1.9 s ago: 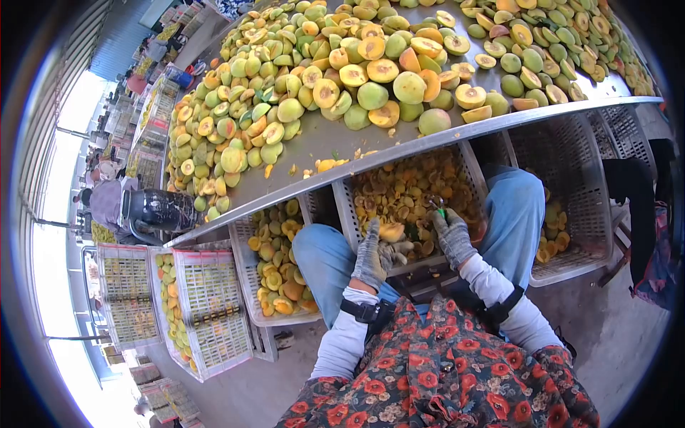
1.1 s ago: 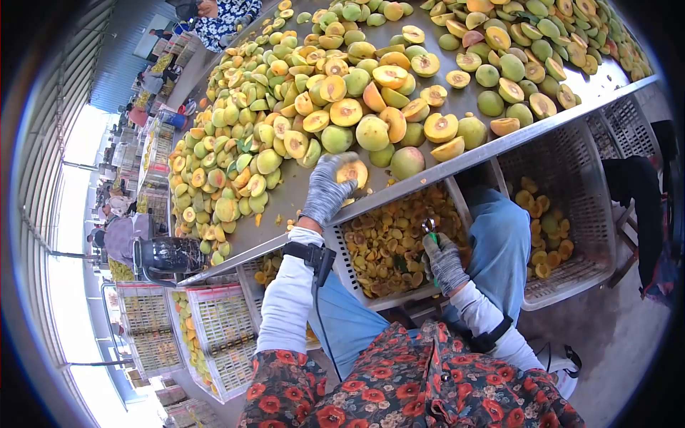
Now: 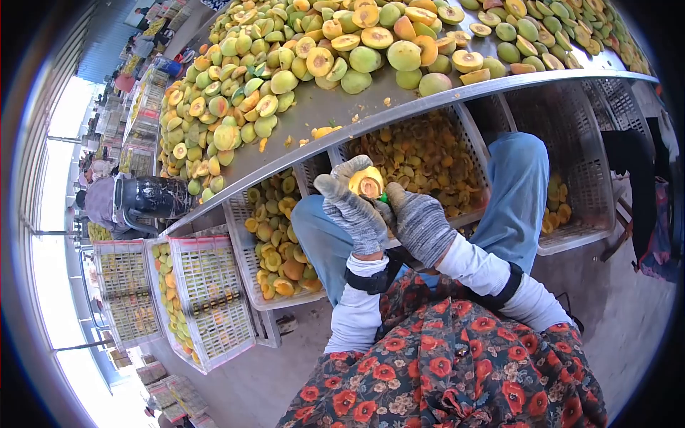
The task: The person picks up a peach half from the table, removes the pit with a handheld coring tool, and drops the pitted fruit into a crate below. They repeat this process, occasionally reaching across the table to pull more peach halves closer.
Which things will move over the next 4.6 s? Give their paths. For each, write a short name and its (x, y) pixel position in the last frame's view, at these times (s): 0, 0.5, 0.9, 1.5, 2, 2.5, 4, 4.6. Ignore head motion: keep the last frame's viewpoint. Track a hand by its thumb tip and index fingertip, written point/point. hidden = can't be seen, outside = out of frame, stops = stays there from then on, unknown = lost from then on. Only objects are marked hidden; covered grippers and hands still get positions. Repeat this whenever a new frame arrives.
green-handled coring tool: (380, 197) (383, 207) (423, 207) (394, 181) (413, 183) (426, 177) (403, 193) (404, 196)
orange-fleshed peach half: (366, 184) (385, 196) (353, 192) (386, 196) hidden hidden hidden hidden
yellow-green peach half: (404, 56) (404, 56) (404, 56) (404, 56) (404, 56) (399, 56) (390, 181) (395, 183)
left hand: (309, 184)/(358, 163) (363, 174)/(374, 176) (323, 181)/(346, 174) (357, 181)/(383, 179) (276, 189)/(253, 193) (412, 60)/(394, 35) (355, 167)/(375, 158) (365, 151)/(391, 156)
right hand: (375, 203)/(385, 196) (382, 218)/(394, 239) (413, 186)/(421, 214) (405, 187)/(403, 176) (405, 188)/(410, 183) (417, 175)/(423, 176) (401, 201)/(409, 178) (395, 204)/(393, 201)

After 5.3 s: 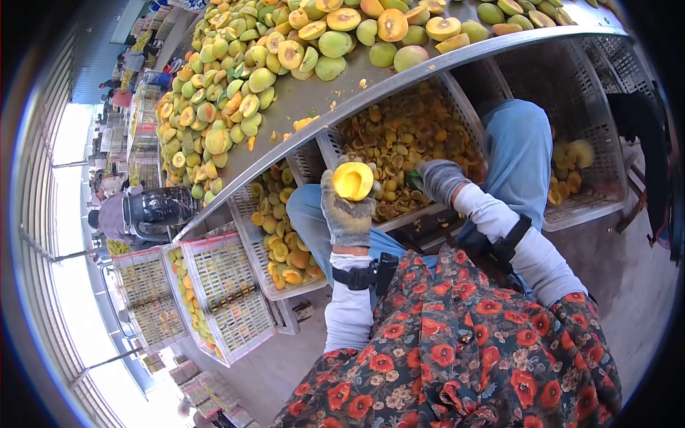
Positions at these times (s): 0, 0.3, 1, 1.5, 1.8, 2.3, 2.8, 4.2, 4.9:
green-handled coring tool: (413, 178) (387, 174) (386, 169) (405, 179) (412, 171) (361, 169) (353, 192) (355, 204) (359, 201)
yellow-green peach half: (352, 181) (366, 189) (362, 195) hidden hidden hidden hidden hidden hidden
green-skinned peach half: (335, 44) (335, 44) (335, 44) (335, 44) (336, 39) (337, 161) (334, 185) (340, 191) (335, 200)
left hand: (317, 172)/(341, 160) (336, 178)/(356, 174) (330, 186)/(343, 180) (330, 62)/(317, 36) (337, 48)/(337, 28) (300, 151)/(328, 134) (296, 185)/(319, 162) (307, 180)/(317, 174) (295, 190)/(331, 173)
right hand: (393, 186)/(402, 179) (387, 172)/(389, 170) (386, 175)/(391, 166) (397, 187)/(404, 179) (406, 175)/(415, 170) (356, 180)/(369, 169) (343, 200)/(357, 190) (347, 212)/(354, 206) (352, 212)/(355, 209)

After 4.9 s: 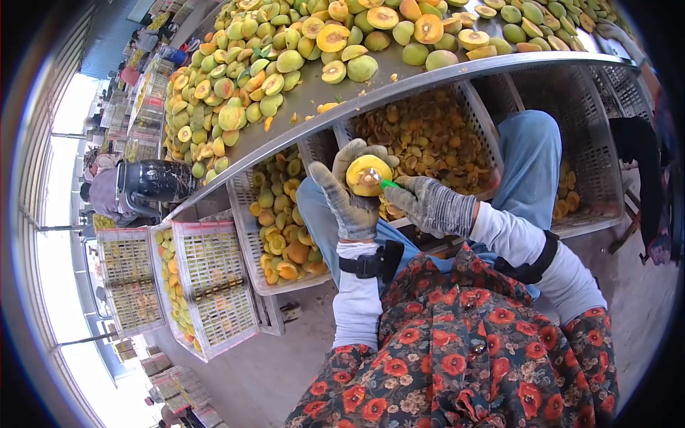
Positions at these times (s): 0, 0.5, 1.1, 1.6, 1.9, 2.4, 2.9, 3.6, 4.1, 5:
green-handled coring tool: (386, 184) (389, 200) (408, 162) (412, 162) (423, 161) (434, 149) (387, 174) (379, 196) (416, 145) (419, 157)
green-skinned peach half: (368, 175) (373, 182) (383, 165) (335, 178) hidden hidden hidden hidden hidden hidden
green-skinned peach half: (362, 67) (362, 67) (362, 67) (362, 67) (362, 67) (332, 93) (375, 167) (384, 176) (362, 171) (314, 196)
left hand: (330, 157)/(367, 148) (344, 164)/(364, 160) (356, 156)/(375, 152) (324, 169)/(318, 164) (357, 79)/(338, 61) (297, 89)/(322, 75) (340, 148)/(369, 140) (362, 153)/(377, 159) (332, 162)/(358, 154) (304, 178)/(297, 177)
right hand: (380, 193)/(379, 194) (386, 192)/(392, 219) (402, 174)/(408, 157) (400, 167)/(407, 160) (410, 158)/(416, 161) (423, 146)/(427, 150) (379, 181)/(390, 169) (393, 213)/(377, 209) (397, 148)/(400, 154) (410, 163)/(417, 152)

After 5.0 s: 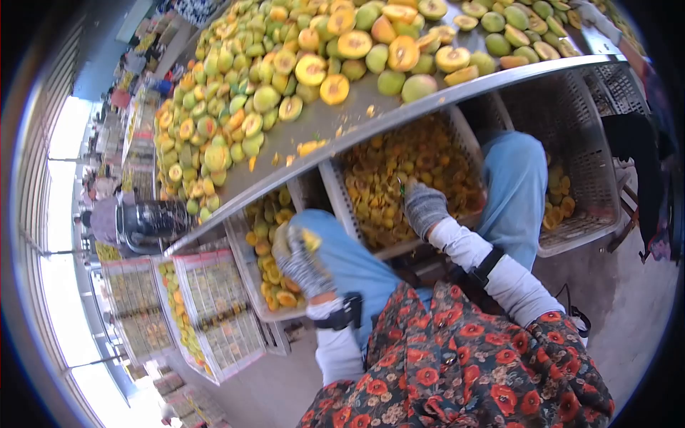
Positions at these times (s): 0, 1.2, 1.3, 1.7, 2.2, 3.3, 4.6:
green-handled coring tool: (402, 187) (379, 175) (376, 180) (364, 198) (372, 219) (383, 200) (413, 173)
red-blushed green peach half: (420, 88) (353, 161) (355, 168) (348, 183) (356, 192) (360, 213) hidden
small orange-fleshed peach half: (334, 89) (334, 89) (334, 89) (334, 89) (334, 89) (334, 89) (317, 109)
left hand: (288, 226)/(282, 223) (303, 161)/(330, 134) (307, 169)/(332, 142) (301, 175)/(338, 163) (328, 187)/(336, 174) (326, 206)/(356, 194) (314, 108)/(316, 101)
right hand: (394, 194)/(401, 183) (372, 184)/(387, 179) (366, 188)/(384, 183) (354, 213)/(353, 217) (358, 217)/(365, 233) (384, 207)/(382, 192) (397, 178)/(402, 180)

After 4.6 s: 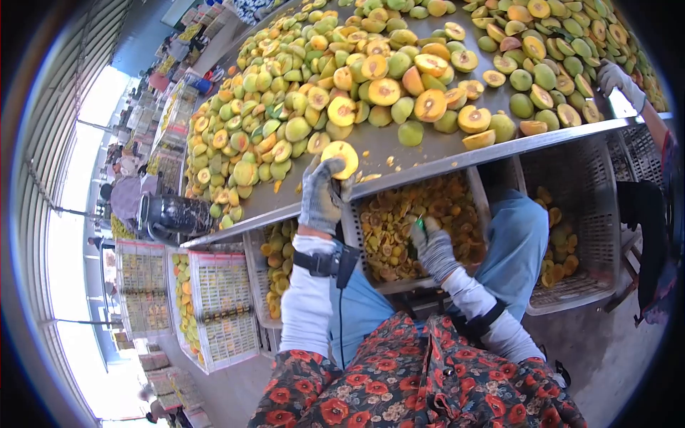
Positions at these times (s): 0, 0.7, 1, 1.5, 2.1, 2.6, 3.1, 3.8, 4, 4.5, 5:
green-handled coring tool: (420, 224) (356, 260) (346, 261) (367, 264) (414, 225) (413, 223) (420, 221) (421, 228) (433, 225) (439, 238) (393, 248)
small orange-fleshed peach half: (339, 159) (332, 258) (325, 258) (331, 253) hidden hidden hidden hidden hidden hidden hidden
large yellow peach half: (502, 127) (502, 127) (502, 127) (502, 127) (502, 127) (502, 127) (502, 127) (511, 132) (452, 145) (337, 196) (348, 248)
small pale peach half: (318, 142) (318, 142) (318, 142) (318, 142) (318, 142) (355, 156) hidden hidden hidden hidden hidden
bunch of peach halves: (428, 73) (428, 73) (428, 73) (428, 73) (428, 73) (428, 73) (437, 73) (343, 136) stops
left hand: (336, 161)/(339, 152) (298, 249)/(340, 239) (304, 254)/(329, 240) (303, 241)/(322, 238) (274, 184)/(276, 182) (343, 155)/(338, 133) (464, 83)/(461, 56) (509, 135)/(518, 118) (440, 150)/(456, 128) (297, 215)/(327, 179) (334, 276)/(331, 237)
right hand: (404, 226)/(409, 228) (349, 267)/(358, 259) (335, 269)/(336, 272) (361, 247)/(363, 271) (399, 226)/(403, 225) (397, 226)/(401, 225) (405, 222)/(412, 223) (407, 227)/(415, 224) (416, 227)/(422, 228) (432, 239)/(430, 240) (376, 251)/(379, 259)

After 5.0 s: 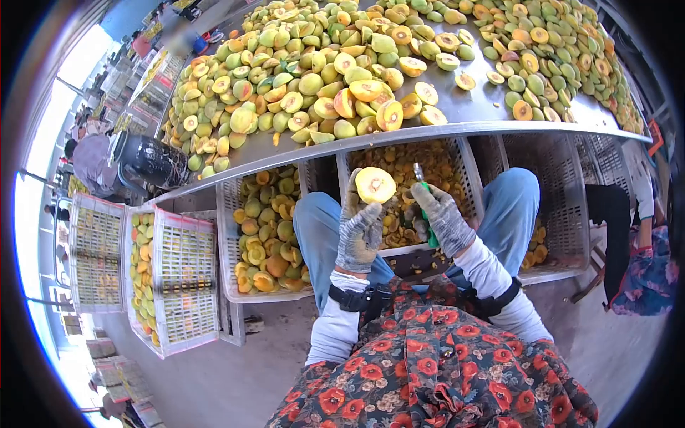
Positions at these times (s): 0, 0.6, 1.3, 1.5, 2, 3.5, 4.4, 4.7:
green-handled coring tool: (423, 184) (392, 206) (385, 212) (386, 213) (389, 214) (408, 245) (392, 201) (416, 200)
large yellow peach half: (375, 185) (368, 201) (374, 200) (377, 199) (376, 203) (389, 217) (386, 216) (334, 209)
left hand: (370, 204)/(361, 171) (334, 187)/(362, 181) (346, 180)/(367, 180) (349, 182)/(369, 180) (351, 181)/(371, 185) (379, 195)/(382, 197) (364, 194)/(383, 199) (332, 186)/(324, 183)
right hand: (408, 186)/(405, 197) (383, 204)/(394, 203) (375, 214)/(384, 213) (378, 215)/(389, 214) (380, 215)/(393, 215) (387, 223)/(394, 244) (405, 214)/(402, 198) (406, 198)/(410, 200)

